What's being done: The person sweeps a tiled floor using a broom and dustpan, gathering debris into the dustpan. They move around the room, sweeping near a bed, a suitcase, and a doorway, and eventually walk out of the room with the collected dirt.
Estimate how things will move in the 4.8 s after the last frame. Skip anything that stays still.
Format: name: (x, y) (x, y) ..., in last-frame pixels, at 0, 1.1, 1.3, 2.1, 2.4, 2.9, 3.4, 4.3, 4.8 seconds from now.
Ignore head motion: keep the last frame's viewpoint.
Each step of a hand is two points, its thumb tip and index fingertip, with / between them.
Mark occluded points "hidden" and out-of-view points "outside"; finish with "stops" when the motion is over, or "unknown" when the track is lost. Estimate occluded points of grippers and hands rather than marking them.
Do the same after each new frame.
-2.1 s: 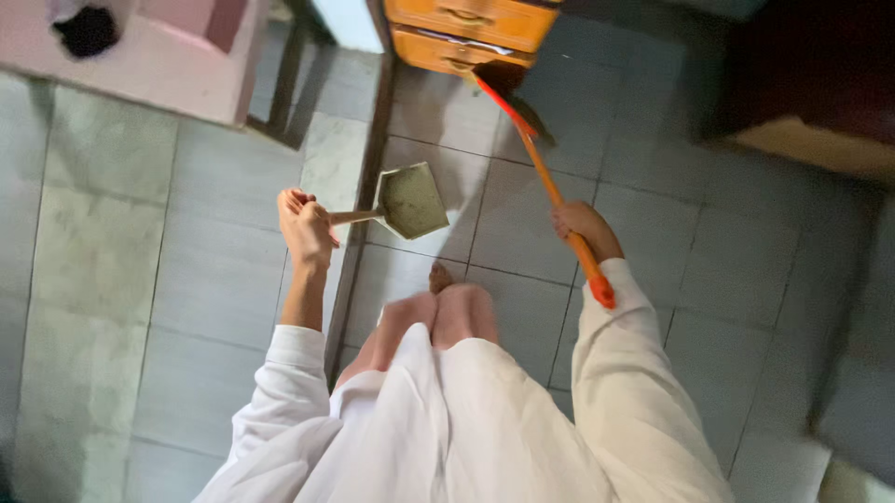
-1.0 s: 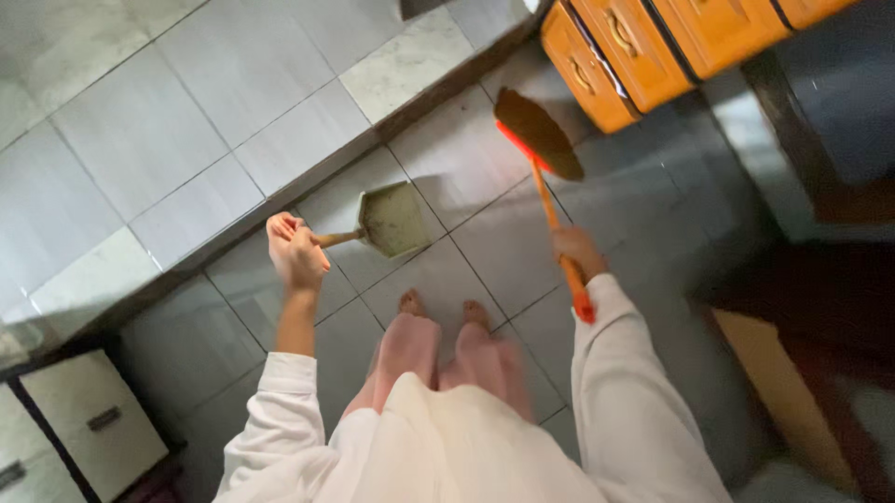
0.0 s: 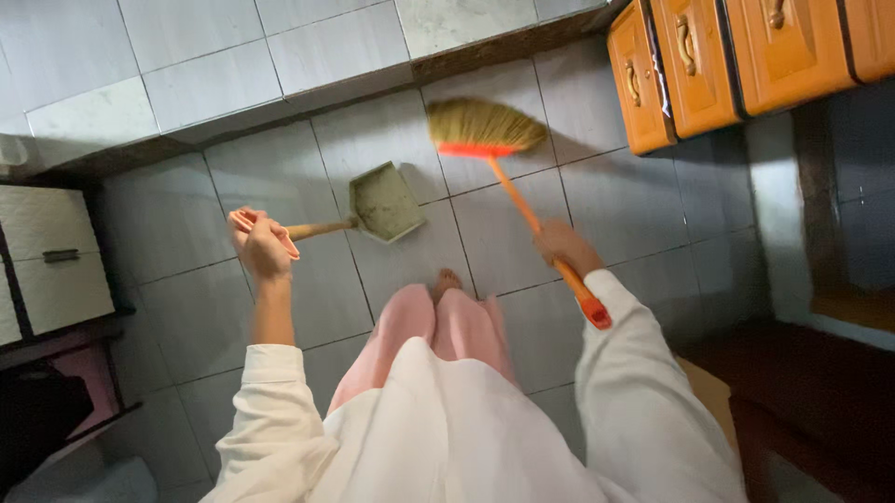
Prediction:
orange-handled broom: (509, 187) (452, 249) (441, 251) (417, 281) (415, 257) (392, 299) (333, 332) (305, 429) (276, 382)
long-handled pale green dustpan: (366, 212) (366, 235) (363, 237) (319, 275) (319, 279) (260, 352) (231, 410) (203, 472) outside
left hand: (260, 216)/(257, 214) (280, 207)/(276, 201) (276, 208)/(270, 204) (214, 278)/(213, 278) (215, 302)/(213, 302) (171, 377)/(167, 377) (156, 434)/(147, 433) outside outside
right hand: (538, 241)/(547, 251) (504, 304)/(503, 305) (525, 316)/(524, 310) (471, 320)/(470, 320) (503, 317)/(501, 317) (433, 346)/(438, 346) (416, 403)/(421, 395) (374, 451)/(386, 451) (329, 409)/(345, 414)

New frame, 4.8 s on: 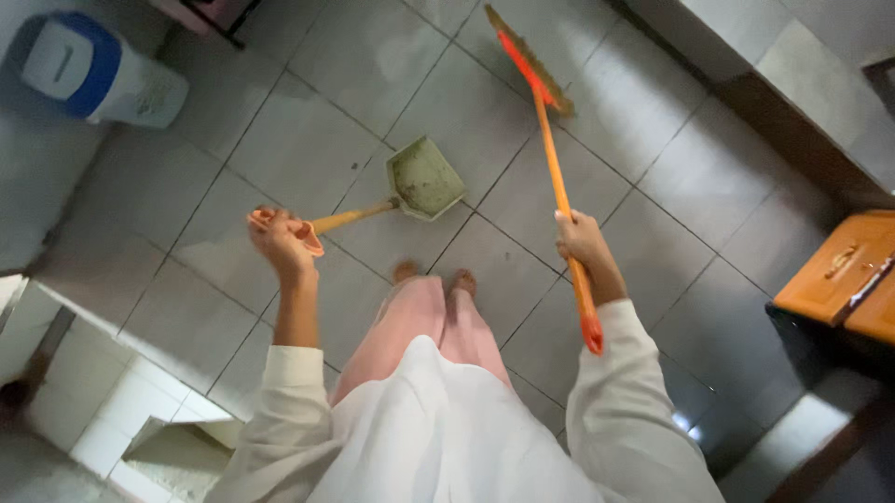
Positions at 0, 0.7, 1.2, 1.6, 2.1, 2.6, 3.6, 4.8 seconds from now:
orange-handled broom: (550, 147) (341, 236) (312, 308) (461, 339) (430, 371) (368, 388) (167, 402) (99, 426)
long-handled pale green dustpan: (407, 193) (226, 269) (212, 286) (241, 312) (272, 344) (279, 344) (87, 403) outside
left hand: (284, 216)/(273, 215) (111, 290)/(96, 291) (107, 282)/(92, 277) (124, 311)/(115, 309) (191, 325)/(184, 320) (174, 319)/(171, 318) (6, 408)/outside outside
right hand: (558, 212)/(559, 229) (368, 285)/(374, 287) (376, 373)/(384, 364) (460, 399)/(461, 406) (437, 421)/(436, 426) (422, 464)/(416, 465) (211, 440)/(210, 445) (151, 421)/(153, 420)

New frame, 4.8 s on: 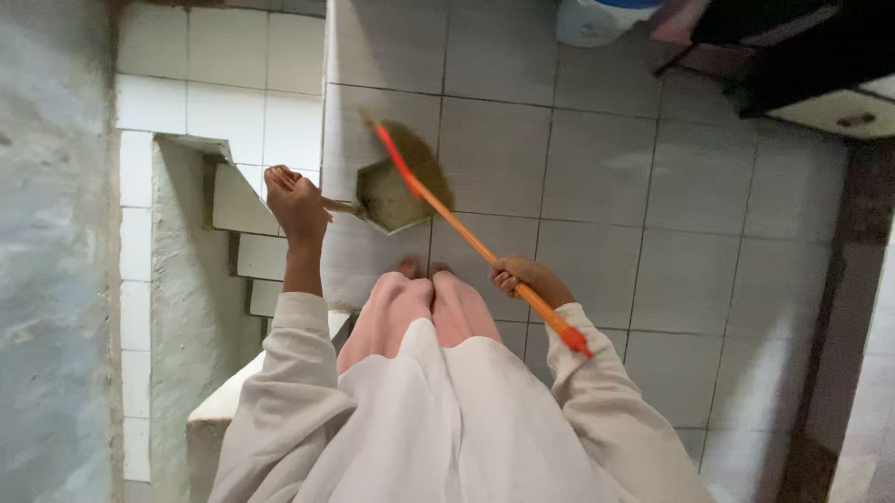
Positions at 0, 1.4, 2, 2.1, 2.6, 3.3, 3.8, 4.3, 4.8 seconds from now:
orange-handled broom: (450, 218) (243, 57) outside outside outside outside outside outside outside
long-handled pale green dustpan: (372, 204) (122, 134) outside outside outside outside outside outside outside
left hand: (300, 183)/(293, 179) (54, 136)/(45, 128) outside outside outside outside outside outside outside
right hand: (496, 266)/(503, 269) (341, 127)/(351, 123) outside outside outside outside outside outside outside

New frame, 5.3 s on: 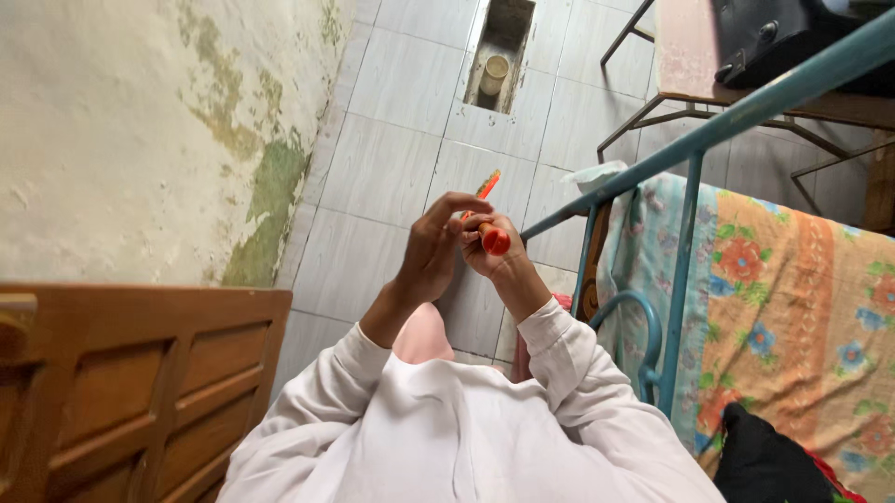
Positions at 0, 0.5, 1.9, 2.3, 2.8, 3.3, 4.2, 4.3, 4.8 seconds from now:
orange-handled broom: (480, 221) (542, 14) outside outside outside outside outside outside outside
left hand: (453, 214)/(481, 204) outside outside outside outside outside outside outside outside
right hand: (480, 212)/(481, 213) (529, 52)/(519, 54) outside outside outside outside outside outside outside

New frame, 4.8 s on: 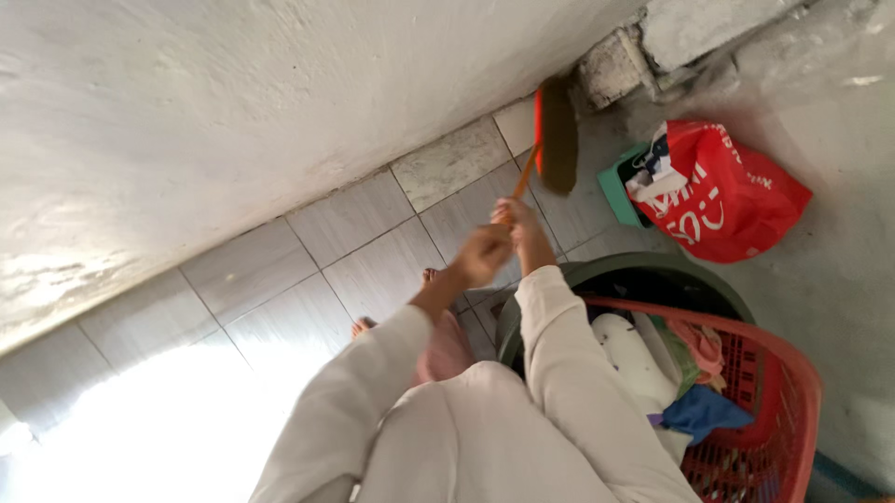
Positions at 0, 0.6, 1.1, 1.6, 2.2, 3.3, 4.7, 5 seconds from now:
orange-handled broom: (524, 177) (421, 269) (539, 172) (507, 202) (536, 157) (581, 159) (547, 156) (501, 178)
left hand: (509, 245)/(509, 257) (382, 398)/(375, 416) (500, 253)/(499, 262) (452, 316)/(447, 320) (574, 203)/(566, 217) (524, 195)/(514, 221) (553, 216)/(551, 213) (534, 229)/(540, 223)
right hand: (507, 202)/(503, 208) (400, 277)/(411, 282) (521, 194)/(526, 197) (484, 220)/(493, 231) (525, 181)/(540, 185) (540, 166)/(541, 178) (513, 255)/(548, 246) (527, 257)/(560, 256)

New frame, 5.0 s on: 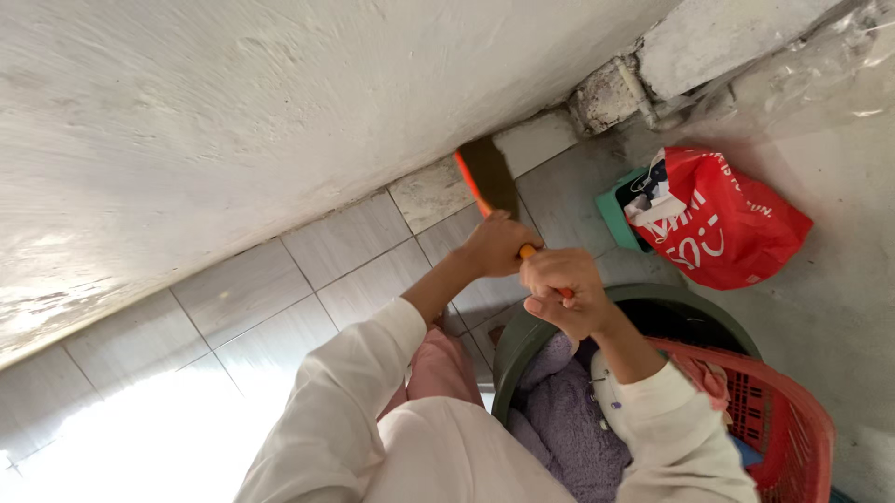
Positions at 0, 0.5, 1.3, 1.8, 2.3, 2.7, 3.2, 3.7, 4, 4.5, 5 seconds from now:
orange-handled broom: (495, 211) (573, 195) (503, 256) (596, 218) (512, 229) (513, 271) (539, 218) (529, 245) (591, 221) (474, 262) (541, 264)
left hand: (529, 261)/(535, 254) (621, 241)/(607, 237) (580, 293)/(584, 283) (600, 262)/(606, 250) (562, 272)/(567, 263) (586, 338)/(605, 316) (567, 259)/(565, 259) (624, 325)/(608, 303) (616, 268)/(606, 259) (537, 295)/(536, 288) (606, 316)/(617, 292)
right hand: (524, 301)/(558, 299) (581, 254)/(607, 292) (632, 335)/(635, 356) (537, 284)/(569, 317) (604, 295)/(602, 318) (635, 405)/(641, 428) (549, 274)/(572, 305) (643, 391)/(668, 436) (557, 279)/(584, 316) (583, 309)/(582, 329) (604, 383)/(618, 416)

